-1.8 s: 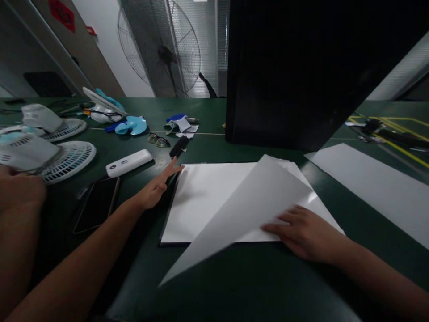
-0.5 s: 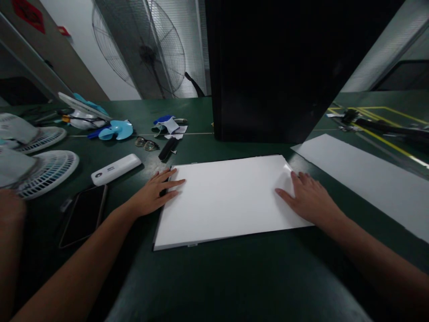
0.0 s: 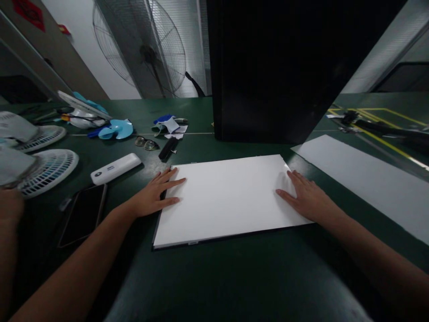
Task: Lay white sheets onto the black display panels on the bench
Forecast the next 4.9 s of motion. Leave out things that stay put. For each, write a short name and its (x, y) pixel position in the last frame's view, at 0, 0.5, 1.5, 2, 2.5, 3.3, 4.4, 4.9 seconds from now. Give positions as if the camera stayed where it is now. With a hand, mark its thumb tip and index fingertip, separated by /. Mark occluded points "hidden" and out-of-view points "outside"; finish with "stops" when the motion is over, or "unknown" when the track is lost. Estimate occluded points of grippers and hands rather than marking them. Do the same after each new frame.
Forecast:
frosted translucent sheet: (365, 180) (374, 180) (228, 193) (229, 197) (231, 196) (231, 195) (232, 197) (235, 197)
left hand: (179, 200)/(185, 180) (179, 201)/(185, 179) (169, 193)/(182, 179) (157, 187)/(179, 174) (180, 198)/(163, 160) (177, 197)/(180, 175) (175, 182)/(176, 171) (175, 183)/(175, 172)
right hand: (280, 188)/(289, 172) (326, 172)/(342, 172) (246, 239)/(233, 214) (242, 246)/(231, 206) (246, 242)/(230, 212) (274, 190)/(283, 173) (266, 233)/(250, 205) (265, 237)/(249, 205)

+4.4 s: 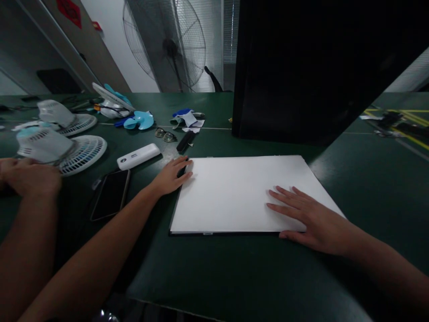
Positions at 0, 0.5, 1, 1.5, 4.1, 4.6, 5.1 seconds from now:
black display panel: (251, 194) (251, 194) (251, 194) (254, 193) hidden hidden (279, 217)
right hand: (282, 235)/(267, 205) (282, 238)/(266, 204) (276, 241)/(259, 211) (290, 235)/(274, 233) unknown

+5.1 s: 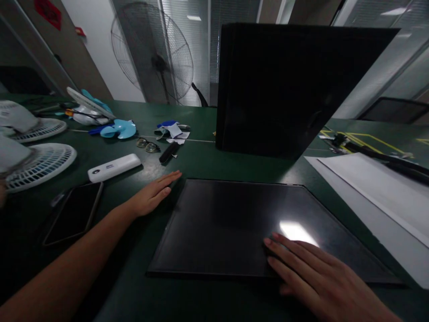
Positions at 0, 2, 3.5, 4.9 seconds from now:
black display panel: (255, 226) (230, 195) stops
opaque white sheet: (385, 190) (311, 188) (234, 193) (226, 194)
left hand: (171, 188)/(181, 175) (167, 182)/(165, 185) (177, 196)/(184, 184) (170, 190)/(173, 181)
right hand: (286, 293)/(268, 264) (293, 211)/(287, 212) (259, 227)/(249, 210) unknown

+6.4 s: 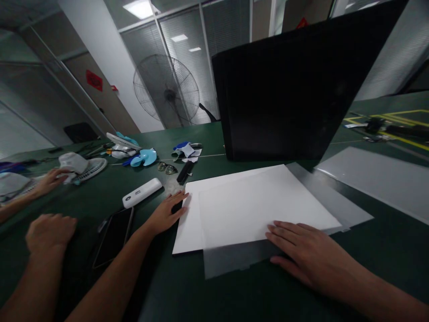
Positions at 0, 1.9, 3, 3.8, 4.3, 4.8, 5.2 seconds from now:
glossy translucent sheet: (382, 181) (362, 204) (260, 207) (242, 206) (241, 206) (241, 206) hidden
frosted translucent sheet: (271, 217) (384, 187) (384, 187) (384, 187) (394, 188) (327, 213) (261, 213)
left hand: (188, 208)/(188, 195) (187, 209)/(188, 197) (195, 216)/(200, 199) (188, 208)/(188, 205) (191, 215)/(193, 198) (191, 214)/(193, 198) (188, 211)/(193, 199)
right hand: (276, 259)/(263, 236) (332, 200)/(332, 193) (271, 270)/(251, 235) (307, 200)/(304, 184) (356, 189)/(370, 188) (299, 227)/(287, 213) (285, 229)/(279, 203)

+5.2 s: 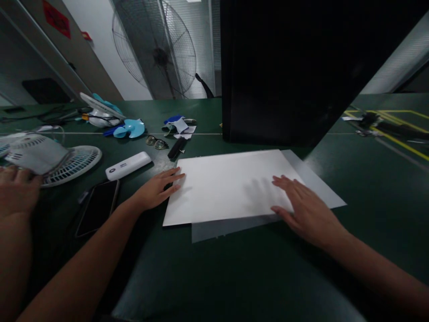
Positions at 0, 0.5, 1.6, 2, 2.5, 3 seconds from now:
frosted translucent sheet: (256, 192) (242, 190) (237, 184) (237, 185) (236, 183) (240, 181)
left hand: (180, 187)/(185, 176) (180, 186)/(180, 168) (181, 187)/(180, 171) (180, 187)/(180, 171) (170, 182)/(179, 170) (172, 182)/(179, 169)
right hand: (275, 208)/(273, 185) (283, 198)/(284, 184) (273, 219)/(263, 194) (275, 216)/(270, 208) (284, 220)/(273, 217) (296, 219)/(281, 215)

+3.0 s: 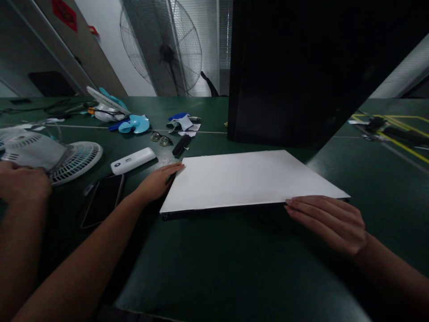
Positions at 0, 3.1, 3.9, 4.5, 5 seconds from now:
black display panel: (245, 183) (279, 212) (247, 191) stops
frosted translucent sheet: (245, 180) hidden hidden (390, 195) (301, 194)
left hand: (176, 179)/(184, 166) (173, 169)/(186, 164) (186, 181)/(186, 168) stops
right hand: (301, 220)/(287, 215) (343, 272)/(302, 250) (336, 165)/(344, 164) (348, 169)/(347, 175) (253, 221)/(248, 200)

